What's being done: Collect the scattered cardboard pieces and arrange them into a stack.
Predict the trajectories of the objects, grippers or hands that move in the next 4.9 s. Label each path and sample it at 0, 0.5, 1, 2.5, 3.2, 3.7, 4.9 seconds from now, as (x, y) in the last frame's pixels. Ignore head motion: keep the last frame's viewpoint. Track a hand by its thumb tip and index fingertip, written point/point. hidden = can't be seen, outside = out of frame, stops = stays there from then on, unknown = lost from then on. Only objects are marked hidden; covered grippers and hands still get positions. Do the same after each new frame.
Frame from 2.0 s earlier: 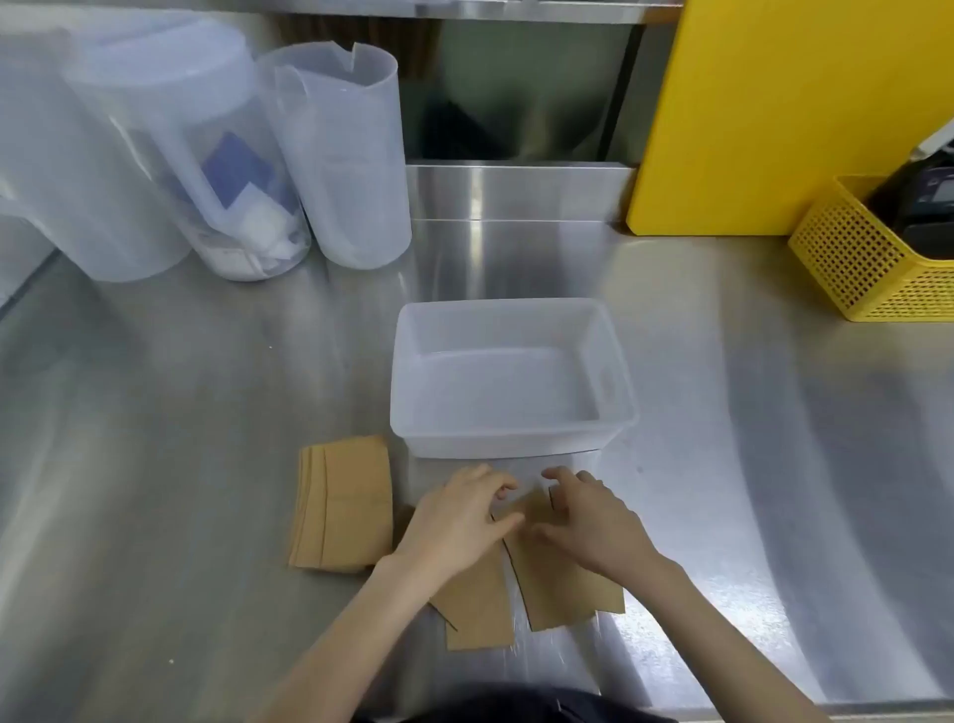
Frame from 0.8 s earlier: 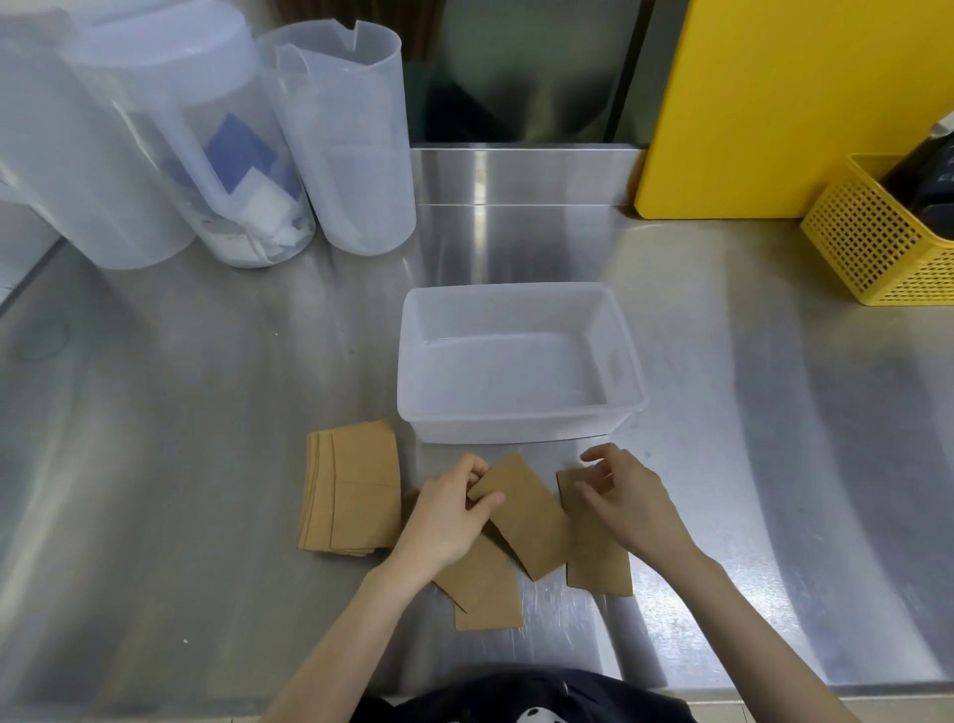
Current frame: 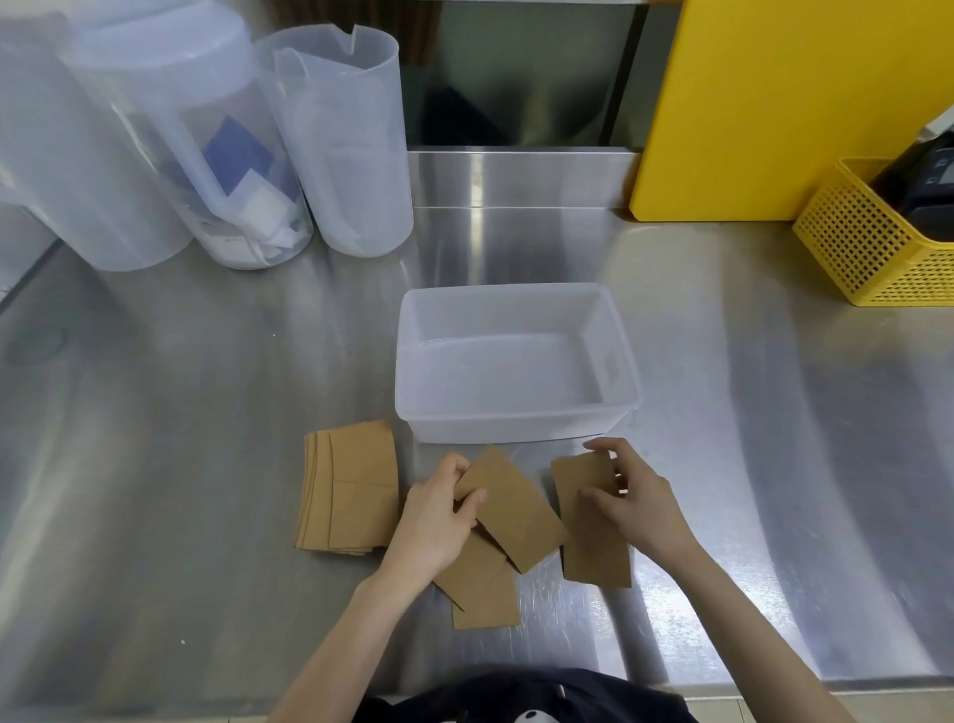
brown cardboard sleeve: (511, 507) (505, 495) (480, 465) hidden hidden hidden hidden
brown cardboard sleeve: (592, 520) (565, 494) (530, 505) (378, 450) (406, 444) hidden hidden
brown cardboard sleeve: (467, 562) (467, 562) (467, 562) (442, 528) (486, 465) (457, 466) (389, 455)
brown cardboard sleeve: (489, 602) (489, 602) (489, 602) (489, 602) (489, 602) (489, 602) (486, 522)
left hand: (485, 484)/(477, 478) (481, 472)/(485, 463) (492, 477)/(499, 458) (330, 444)/(330, 436) (388, 441)/(393, 429) (420, 448)/(413, 434) (343, 446)/(338, 435)
right hand: (587, 489)/(585, 448) (550, 455)/(539, 440) (503, 463)/(498, 443) (457, 532)/(468, 499) (514, 442)/(504, 437) (482, 447)/(475, 429) (490, 537)/(510, 474)

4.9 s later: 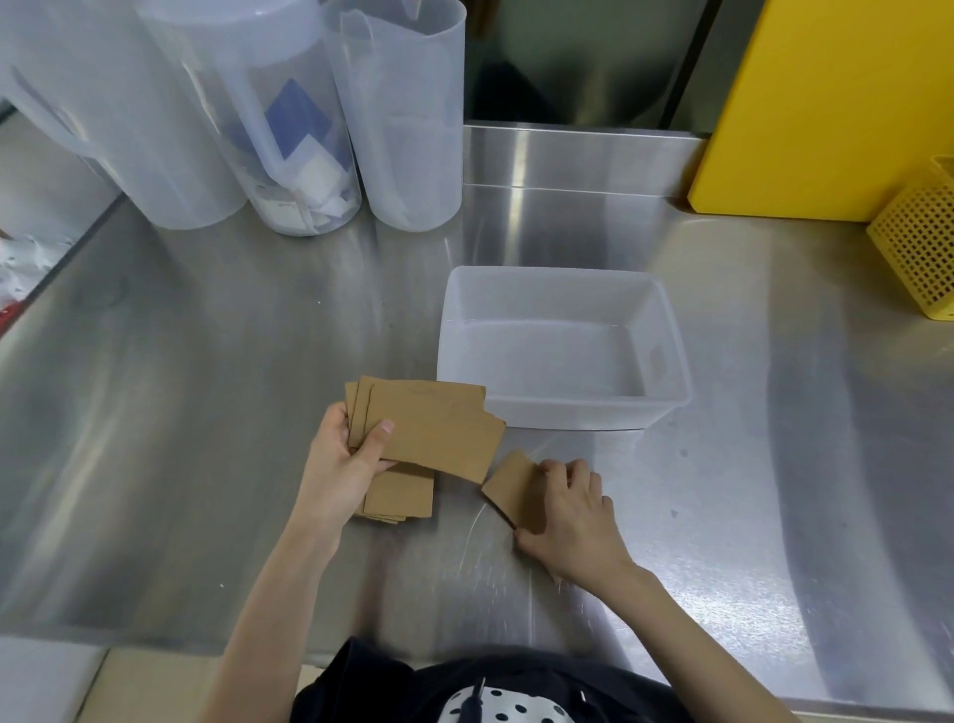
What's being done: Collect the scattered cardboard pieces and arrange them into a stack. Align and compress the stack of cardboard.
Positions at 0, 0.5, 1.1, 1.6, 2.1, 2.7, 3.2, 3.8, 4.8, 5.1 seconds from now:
brown cardboard sleeve: (432, 428) (462, 429) hidden hidden hidden hidden hidden hidden hidden hidden
brown cardboard sleeve: (528, 504) (548, 436) (527, 431) (570, 455) (586, 476) (579, 506) (572, 490) (575, 487) (408, 426) (376, 418)
left hand: (385, 415)/(380, 404) (426, 417)/(422, 408) (469, 423)/(462, 405) (495, 444)/(485, 417) (523, 481)/(523, 459) (527, 506)/(530, 466) (507, 494)/(517, 469) (514, 486)/(514, 478) (386, 395)/(390, 376) (386, 394)/(384, 366)
right hand: (520, 520)/(544, 460) (533, 475)/(544, 394) (513, 470)/(504, 391) (583, 468)/(604, 412) (588, 487)/(592, 447) (584, 518)/(582, 465) (588, 504)/(577, 465) (596, 502)/(583, 466) (445, 455)/(451, 435) (415, 449)/(434, 446)

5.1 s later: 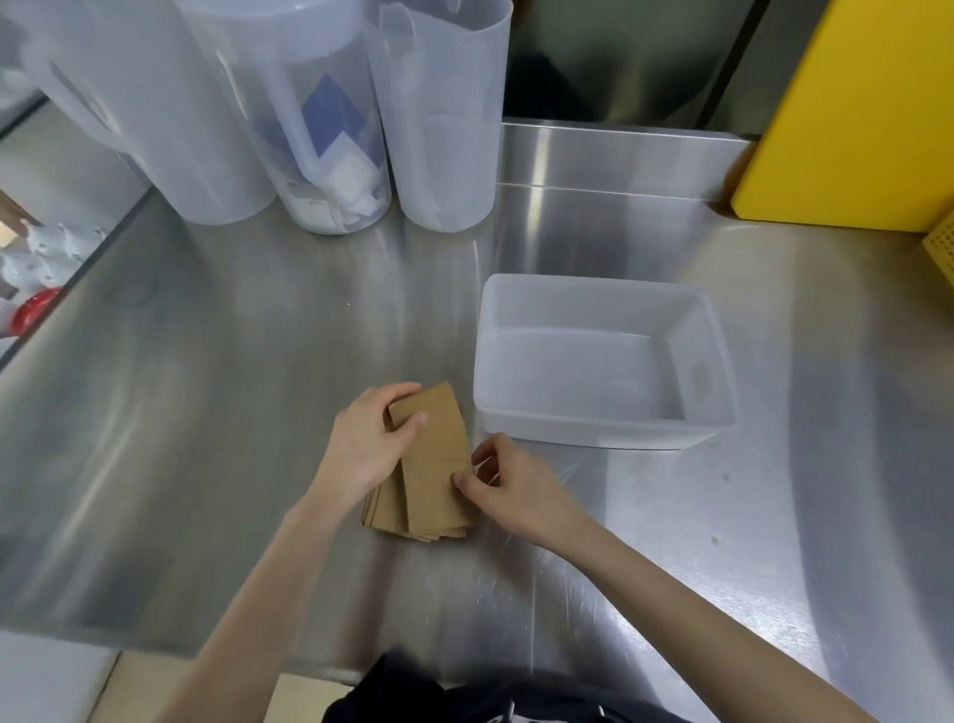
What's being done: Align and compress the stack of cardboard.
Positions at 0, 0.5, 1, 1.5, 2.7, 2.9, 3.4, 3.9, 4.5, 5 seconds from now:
stack of brown cardboard sleeves: (405, 489) (405, 489) (413, 475) (416, 479) (525, 494) (558, 488) (551, 488) (561, 483) (554, 497) (538, 511)
left hand: (421, 407)/(419, 378) (415, 435)/(377, 387) (410, 444)/(397, 441) (411, 461)/(386, 427) (525, 530)/(493, 438) (555, 521)/(525, 432) (556, 529)/(522, 443) (553, 519)/(524, 421) (550, 529)/(527, 447) (506, 542)/(471, 462)
right hand: (451, 467)/(469, 463) (436, 468)/(458, 460) (429, 462)/(451, 449) (409, 470)/(426, 452) (518, 531)/(534, 443) (541, 523)/(571, 440) (536, 530)/(569, 431) (540, 530)/(576, 433) (557, 549)/(567, 457) (572, 541)/(557, 446)

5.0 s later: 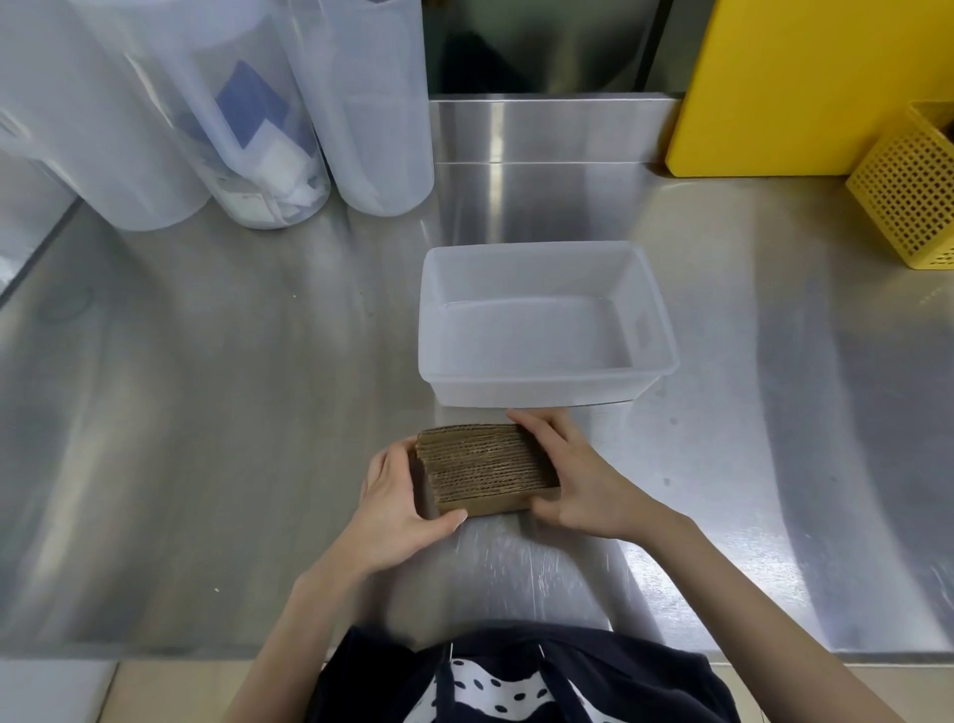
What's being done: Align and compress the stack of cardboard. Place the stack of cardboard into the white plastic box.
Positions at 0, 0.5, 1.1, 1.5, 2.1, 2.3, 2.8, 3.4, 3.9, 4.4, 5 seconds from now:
stack of brown cardboard sleeves: (486, 468) (482, 467) (492, 468) (492, 466) (496, 456) (499, 451) (497, 451) (495, 454) (501, 432) (504, 337) (494, 298)
left hand: (465, 506)/(426, 434) (471, 506)/(424, 400) (469, 513)/(418, 414) (474, 510)/(422, 411) (450, 485)/(438, 412) (456, 480)/(432, 396) (458, 479)/(436, 404) (461, 491)/(442, 414) (457, 446)/(448, 383) (454, 304)/(467, 286) (491, 241)/(488, 250)
right hand: (528, 496)/(506, 407) (520, 495)/(502, 401) (531, 505)/(541, 396) (528, 500)/(539, 399) (533, 493)/(537, 414) (531, 485)/(541, 405) (536, 485)/(551, 396) (546, 480)/(539, 409) (553, 454)/(553, 398) (545, 358)/(555, 313) (507, 333)/(521, 323)

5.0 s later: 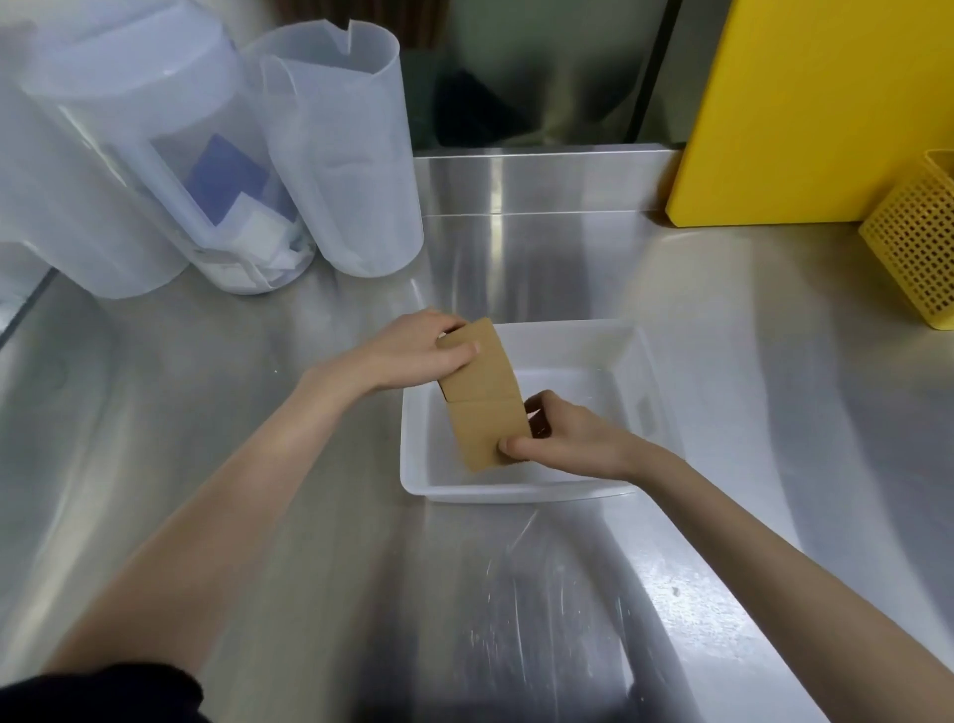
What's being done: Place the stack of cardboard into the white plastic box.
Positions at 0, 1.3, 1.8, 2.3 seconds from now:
stack of brown cardboard sleeves: (483, 395) (461, 421) (468, 422) (449, 427)
left hand: (478, 337)/(476, 339) (450, 354)/(458, 333) (411, 385)/(411, 352) (410, 387)/(410, 354)
right hand: (496, 441)/(513, 414) (471, 451)/(499, 461) (459, 418)/(480, 431) (439, 420)/(461, 430)

